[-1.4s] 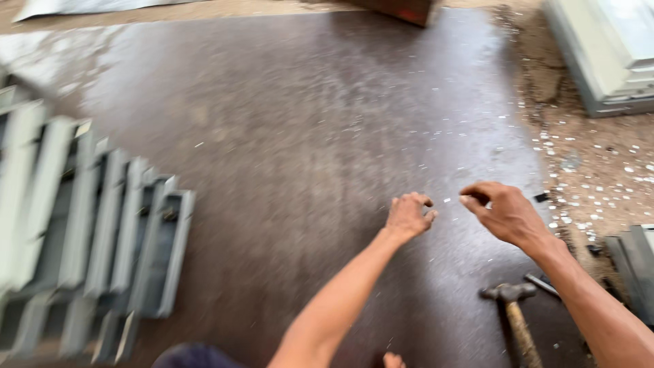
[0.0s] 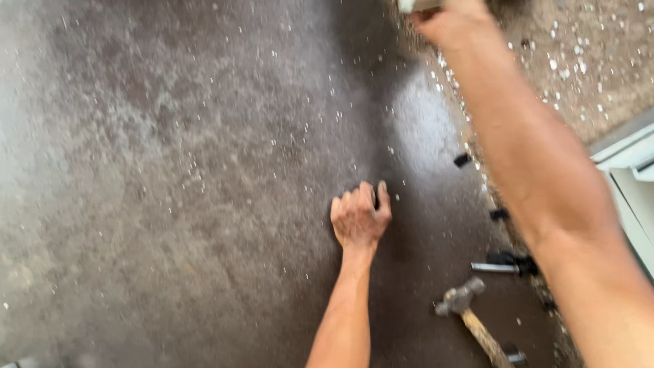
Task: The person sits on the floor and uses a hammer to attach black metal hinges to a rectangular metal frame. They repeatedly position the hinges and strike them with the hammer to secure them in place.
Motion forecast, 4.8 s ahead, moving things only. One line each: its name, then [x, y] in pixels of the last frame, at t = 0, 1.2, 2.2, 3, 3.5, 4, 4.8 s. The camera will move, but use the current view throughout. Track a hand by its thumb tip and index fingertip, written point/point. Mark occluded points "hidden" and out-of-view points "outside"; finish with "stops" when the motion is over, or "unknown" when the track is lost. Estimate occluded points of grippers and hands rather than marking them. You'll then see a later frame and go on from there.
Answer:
rectangular metal frame panel: hidden [6, 255] [257, 289] stops
stack of metal frame panels: [421, 5] [240, 185] [240, 185] [240, 185] [240, 185] [240, 185] hidden
black hinge with brass pin: hidden hidden hidden [450, 225] [394, 340] [381, 333] [357, 264]
left hand: [379, 186]/[368, 203] [265, 295]/[228, 254] [378, 354]/[357, 347] [438, 326]/[416, 289] [395, 348]/[407, 333] [360, 361]/[368, 352] [355, 293]/[353, 279]
right hand: outside [280, 265]/[257, 220] [534, 184]/[537, 168] [483, 243]/[481, 238] [453, 146]/[457, 140] [409, 191]/[410, 190] [397, 317]/[398, 304]

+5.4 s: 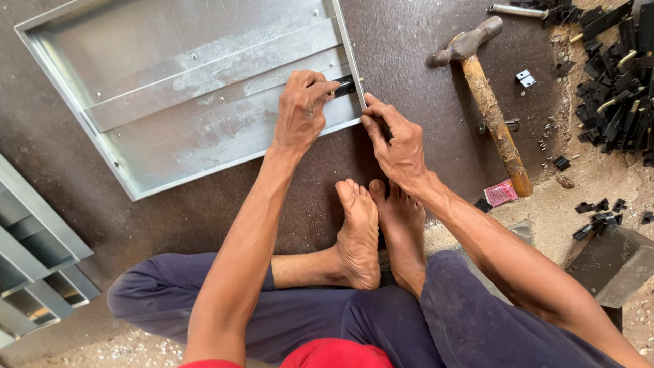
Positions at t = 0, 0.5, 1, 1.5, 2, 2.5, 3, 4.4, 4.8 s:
wooden-handled hammer: [489, 108] [489, 108] [489, 108] [478, 91] [420, 104] [399, 94] [473, 171] [424, 104] [478, 188]
black hinge with brass pin: [343, 87] [338, 81] [354, 75] [363, 66] [355, 79] [350, 74] [327, 78] stops
thin steel punch: [518, 11] [518, 11] [518, 11] [518, 11] [518, 11] [511, 15] [504, 19] [352, 54] [438, 164]
short thick steel punch: [499, 126] [499, 126] [499, 126] [499, 126] [499, 126] [499, 126] [499, 126] [499, 126] [431, 95]
left hand: [331, 93]/[339, 84] [333, 93]/[331, 79] [349, 84]/[348, 74] [365, 79]/[352, 75] [357, 80]/[351, 75] [357, 77]/[350, 77] [482, 16]/[496, 6] [356, 58]/[358, 48] [462, 76]/[455, 49]
right hand: [364, 121]/[367, 112] [372, 72]/[375, 64] [374, 84]/[385, 83] [480, 131]/[506, 114] [433, 147]/[434, 158] [422, 136]/[430, 155] [481, 206]/[481, 229] [449, 156]/[454, 177] [482, 221]/[473, 241]

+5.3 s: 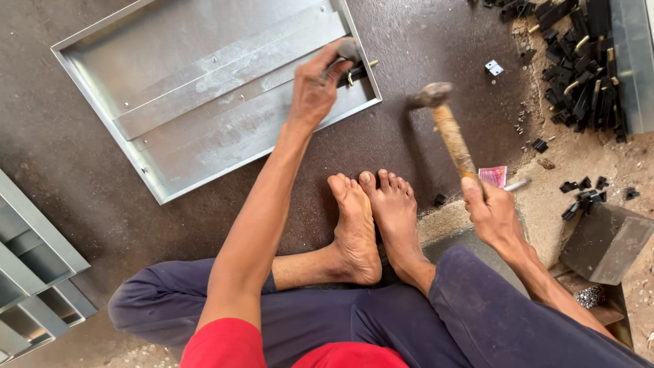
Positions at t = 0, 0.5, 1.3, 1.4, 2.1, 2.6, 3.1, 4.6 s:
wooden-handled hammer: [454, 145] [599, 118] [460, 158] [469, 171] [497, 181] [497, 181] [497, 181] [400, 127]
black hinge with brass pin: [355, 74] [355, 74] [355, 74] [355, 74] [389, 71] [380, 71] [368, 61] [368, 61]
short thick steel punch: [347, 53] [354, 49] [370, 86] [396, 120] [450, 195] stops
left hand: [349, 61]/[353, 39] [341, 60]/[354, 38] [360, 88]/[362, 66] [357, 97]/[352, 75] [368, 132]/[338, 78] [376, 123]/[351, 75] [347, 130]/[331, 119] [344, 125]/[338, 118]
right hand: [469, 181]/[471, 205] [531, 137]/[509, 136] [464, 191]/[475, 188] [476, 211]/[491, 204] [523, 135]/[523, 135] [479, 143]/[480, 141] [410, 158]/[413, 151] [422, 166]/[427, 180]

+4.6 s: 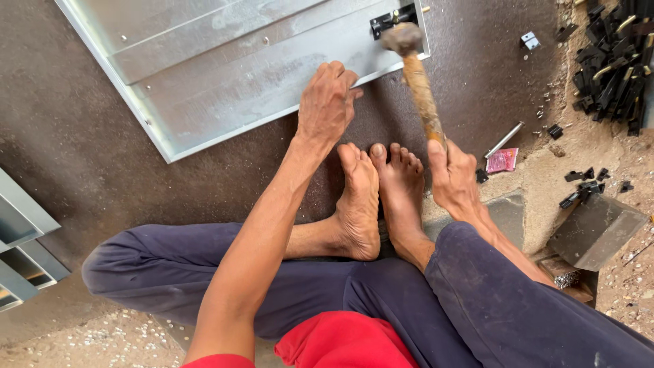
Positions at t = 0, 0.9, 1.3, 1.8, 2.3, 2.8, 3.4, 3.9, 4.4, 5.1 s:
wooden-handled hammer: [423, 99] [521, 99] [606, 81] [481, 79] [498, 108] [488, 132] stops
rectangular metal frame panel: [245, 41] [245, 41] [245, 41] [245, 41] [245, 41] outside [266, 63] stops
left hand: [359, 93]/[353, 84] [376, 7]/outside [372, 8]/outside [374, 7]/outside [388, 15]/outside outside [271, 163]/[274, 157] [384, 132]/[371, 113] [330, 109]/[326, 81] [311, 115]/[312, 112]
right hand: [436, 144]/[436, 160] [467, 141]/[465, 159] [494, 138]/[476, 148] [465, 132]/[463, 153] [506, 152]/[520, 150] [419, 132]/[456, 80] [494, 87]/[496, 75] [560, 123]/[550, 127] [542, 103]/[549, 99] [552, 89]/[550, 83]

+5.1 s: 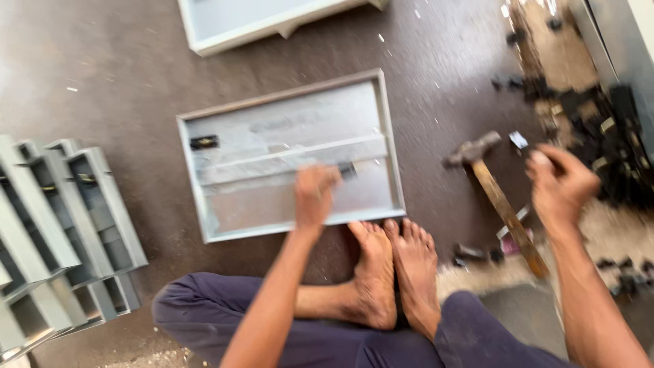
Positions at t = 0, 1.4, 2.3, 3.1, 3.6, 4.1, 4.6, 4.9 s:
wooden-handled hammer: [500, 202] [500, 202] [444, 135] [555, 136] [523, 178] [554, 121] [444, 116] [497, 144]
black hinge with brass pin: [344, 171] [386, 82] [388, 90] [387, 79] stops
thin steel punch: [514, 222] [514, 222] [514, 222] [514, 222] [381, 93] [395, 87] [393, 88] [402, 105]
left hand: [332, 178]/[332, 176] [378, 106]/[373, 95] [378, 109]/[372, 106] [467, 179]/[464, 173] [405, 99]/[404, 84] [392, 96]/[395, 77] [387, 89]/[392, 77] [433, 149]/[432, 130]
right hand: [537, 155]/[535, 150] [397, 111]/[408, 104] [446, 169]/[453, 183] [543, 174]/[532, 200] [522, 218]/[515, 238] [527, 169]/[516, 190] [464, 156]/[470, 175] [502, 188]/[503, 211]

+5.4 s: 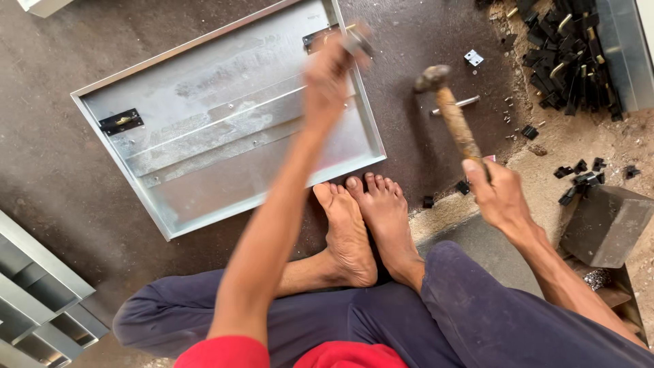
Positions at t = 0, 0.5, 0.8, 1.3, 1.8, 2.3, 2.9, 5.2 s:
wooden-handled hammer: [457, 126] [586, 5] [402, 36] [416, 93] [477, 190] [477, 190] [477, 190] [398, 65]
rectangular metal frame panel: [233, 121] [233, 121] [233, 121] [233, 121] [254, 109] [265, 132] [264, 122] [264, 122]
short thick steel punch: [355, 41] [323, 2] outside outside [466, 81] [521, 31] stops
left hand: [363, 56]/[370, 36] [327, 13]/outside [325, 6]/outside [338, 4]/outside [337, 34]/[332, 33] [328, 198]/[316, 194] [336, 186]/[328, 187] unknown
right hand: [467, 162]/[471, 183] [502, 77]/[486, 95] [424, 85]/[427, 114] [429, 135]/[437, 146] [518, 114]/[524, 106] [459, 136]/[451, 121] [456, 169]/[478, 138] [422, 116]/[430, 144]

